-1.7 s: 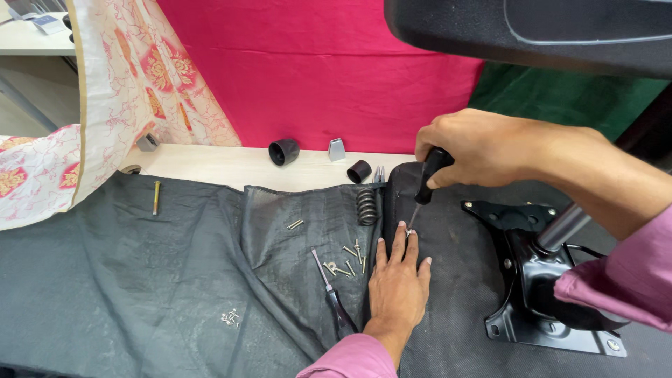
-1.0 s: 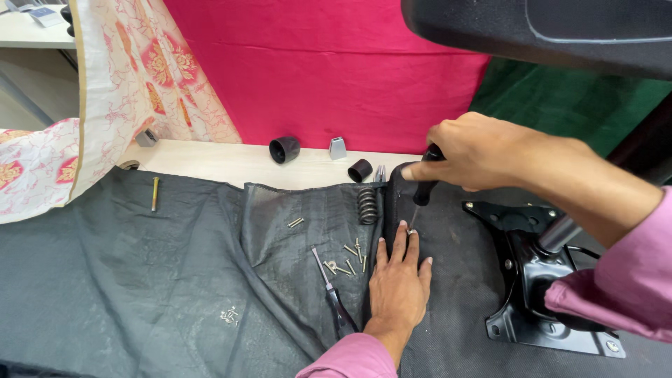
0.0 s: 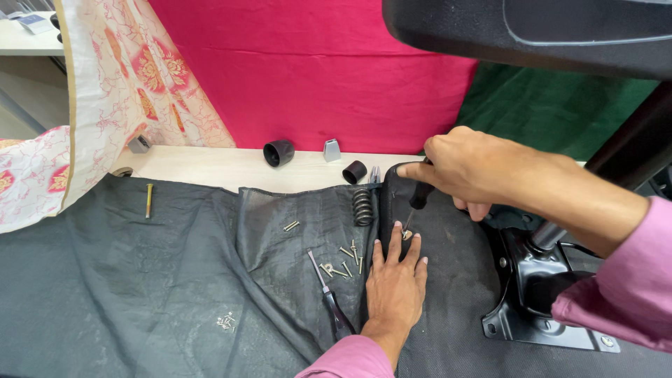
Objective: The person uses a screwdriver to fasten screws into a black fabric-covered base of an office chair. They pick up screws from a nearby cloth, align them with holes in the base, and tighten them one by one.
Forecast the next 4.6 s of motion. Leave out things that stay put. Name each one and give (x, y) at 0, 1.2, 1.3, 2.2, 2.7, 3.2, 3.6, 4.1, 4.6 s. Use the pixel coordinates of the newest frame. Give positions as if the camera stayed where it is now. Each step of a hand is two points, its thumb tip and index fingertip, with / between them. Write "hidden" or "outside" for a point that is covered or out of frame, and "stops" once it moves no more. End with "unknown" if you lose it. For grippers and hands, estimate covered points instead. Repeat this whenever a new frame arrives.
black-handled screwdriver: (420, 195) (415, 195) (418, 195) (423, 191) (419, 197) (419, 195) (416, 188) (425, 186) (421, 181)
left hand: (426, 261)/(416, 236) (423, 260)/(414, 234) (424, 259)/(414, 233) (424, 261)/(414, 236) (423, 262)/(413, 237) (417, 256)/(399, 235) (435, 202)/(418, 195) (435, 199)/(419, 182) (431, 200)/(421, 167)
right hand: (416, 173)/(448, 179) (410, 165)/(454, 182) (402, 166)/(442, 170) (398, 192)/(406, 161) (397, 184)/(435, 173) (400, 166)/(463, 193) (416, 181)/(413, 162) (424, 166)/(480, 181) (414, 173)/(432, 163)

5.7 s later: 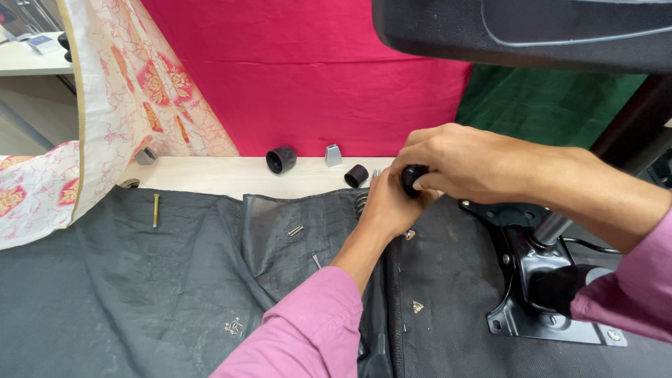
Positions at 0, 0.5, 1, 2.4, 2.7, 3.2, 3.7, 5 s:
black-handled screwdriver: (412, 185) (426, 184) (418, 181) (417, 183) (421, 183) (422, 189) (416, 187) (419, 193)
left hand: (440, 192)/(426, 167) (439, 198)/(426, 172) (438, 193)/(427, 173) (438, 197)/(422, 184) (439, 198)/(424, 182) (442, 198)/(425, 192) stops
right hand: (413, 192)/(392, 169) (423, 158)/(475, 175) (407, 172)/(418, 151) (407, 177)/(423, 160) (412, 179)/(417, 149) (408, 174)/(456, 166) (404, 184)/(433, 168) (408, 177)/(449, 179)

